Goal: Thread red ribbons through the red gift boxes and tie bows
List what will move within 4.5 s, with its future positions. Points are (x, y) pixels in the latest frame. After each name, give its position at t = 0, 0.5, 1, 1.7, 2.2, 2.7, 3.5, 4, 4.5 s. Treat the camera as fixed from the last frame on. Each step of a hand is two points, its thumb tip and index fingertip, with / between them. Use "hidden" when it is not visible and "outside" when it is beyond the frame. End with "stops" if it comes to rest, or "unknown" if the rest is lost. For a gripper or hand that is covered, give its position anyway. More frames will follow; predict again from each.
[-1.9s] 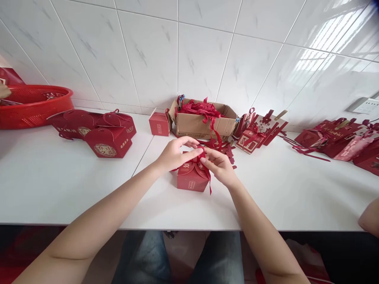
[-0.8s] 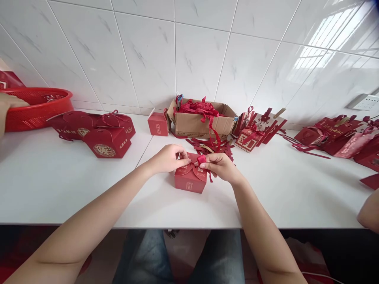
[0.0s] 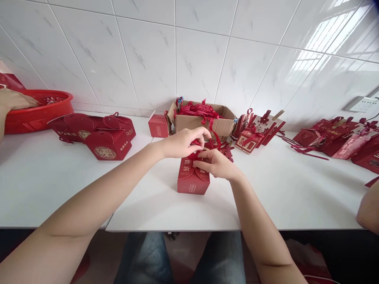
red satin ribbon: (197, 148) (197, 152) (191, 157) (188, 156) (188, 158) (191, 156) (191, 160) (192, 161) (188, 165)
left hand: (200, 148)/(212, 141) (195, 152)/(193, 156) (195, 161)/(192, 156) (191, 158)/(188, 152) (192, 159)/(189, 152) (190, 160)/(189, 161) (187, 157)/(187, 159) (188, 161)/(191, 162) (184, 160)/(185, 162)
right hand: (194, 163)/(197, 171) (192, 156)/(196, 162) (191, 156)/(195, 158) (192, 161)/(191, 160) (191, 159)/(189, 167) (192, 155)/(191, 162) (198, 162)/(199, 160) (198, 159)/(193, 150) (203, 161)/(189, 162)

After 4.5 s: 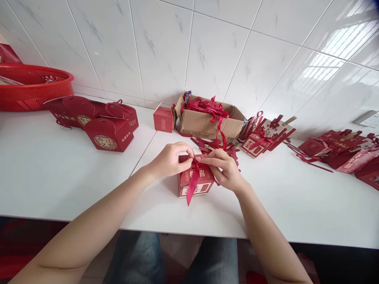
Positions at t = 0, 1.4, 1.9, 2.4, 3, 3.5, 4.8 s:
right hand: (212, 163)/(197, 162) (210, 172)/(210, 170) (207, 164)/(196, 163) (210, 166)/(196, 162) (210, 166)/(198, 159) stops

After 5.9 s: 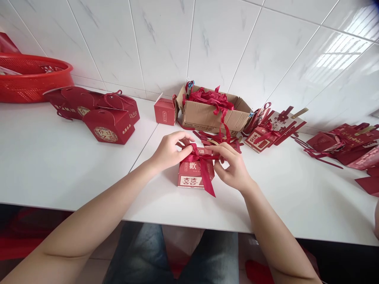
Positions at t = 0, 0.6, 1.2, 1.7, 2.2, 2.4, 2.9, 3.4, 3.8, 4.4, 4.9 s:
left hand: (191, 147)/(194, 144) (191, 147)/(191, 148) (188, 146)/(187, 149) (186, 146)/(186, 149) (187, 145)/(184, 150) (187, 145)/(185, 149) (186, 145)/(185, 150) (190, 145)/(188, 144) (192, 147)/(195, 147) (194, 150)/(202, 152) (201, 158)/(201, 161)
right hand: (218, 161)/(205, 150) (216, 157)/(206, 153) (213, 159)/(197, 156) (213, 161)/(198, 158) (215, 162)/(196, 157) (213, 164)/(194, 157) (211, 166)/(193, 162) (218, 162)/(203, 154) (216, 157)/(211, 146) (216, 150)/(214, 147) (217, 151)/(215, 147)

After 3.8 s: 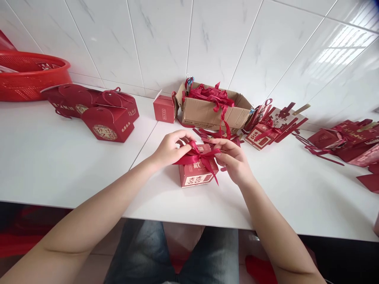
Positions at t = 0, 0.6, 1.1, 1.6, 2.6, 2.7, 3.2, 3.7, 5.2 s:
small red gift box: (197, 168) (198, 169) (199, 169) (199, 169) (198, 168) (198, 168) (199, 160) (206, 153) hidden
red satin ribbon: (198, 155) (199, 157) (203, 157) (204, 157) (199, 156) (199, 156) (198, 151) (206, 152) hidden
left hand: (192, 145)/(195, 144) (193, 148)/(202, 149) (201, 155)/(201, 158) (204, 156)/(201, 158) (190, 149)/(196, 149) (189, 146)/(195, 146) (189, 140)/(190, 132) (187, 140)/(189, 131) (197, 170)/(179, 167)
right hand: (216, 154)/(211, 143) (216, 147)/(214, 144) (217, 148)/(214, 145) (217, 150)/(221, 148) (217, 161)/(213, 139) (214, 169)/(208, 137) (206, 178)/(208, 133) (213, 169)/(218, 130) unknown

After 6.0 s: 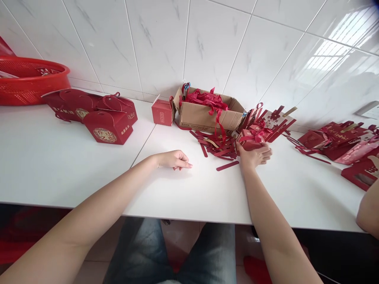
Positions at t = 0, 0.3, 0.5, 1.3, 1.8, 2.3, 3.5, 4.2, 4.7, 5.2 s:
red satin ribbon: (259, 133) (264, 134) (268, 135) (265, 132) stops
small red gift box: (163, 112) (163, 112) (163, 112) (163, 112) (165, 108) (162, 111) (190, 152) (196, 145) (187, 146) (184, 146)
long red satin ribbon: hidden hidden hidden hidden hidden hidden (235, 99) (225, 146) (218, 181) (212, 179)
left hand: (195, 168)/(178, 167) (195, 167)/(179, 168) (195, 164)/(182, 167) (172, 124)/(146, 106) (172, 123)/(153, 98) (170, 125)/(147, 102) (185, 159)/(189, 129) (194, 145)/(193, 136) (182, 146)/(178, 135) (184, 148)/(172, 132)
right hand: (237, 144)/(261, 143) (248, 145)/(271, 143) (252, 149)/(277, 145) (217, 147)/(228, 131) (216, 147)/(221, 132) (218, 149)/(214, 143) (248, 107)/(241, 98) unknown

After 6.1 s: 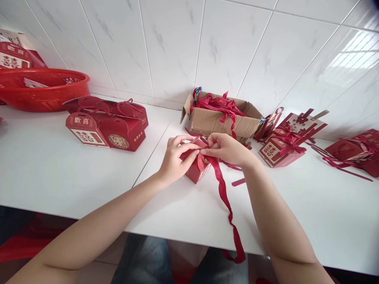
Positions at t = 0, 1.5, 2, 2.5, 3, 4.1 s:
small red gift box: (196, 162) (197, 164) (196, 165) (197, 166) (197, 168) (202, 169)
long red satin ribbon: (225, 197) (208, 187) (212, 187) (214, 186) (216, 184) (192, 168)
left hand: (196, 151)/(200, 149) (184, 140)/(183, 143) (183, 140)/(182, 141) (187, 139)/(184, 143) (185, 137)/(182, 142) (146, 119)/(148, 122)
right hand: (200, 152)/(215, 148) (203, 141)/(200, 152) (201, 140)/(197, 148) (198, 143)/(190, 146) (204, 130)/(194, 131) (205, 166)/(205, 159)

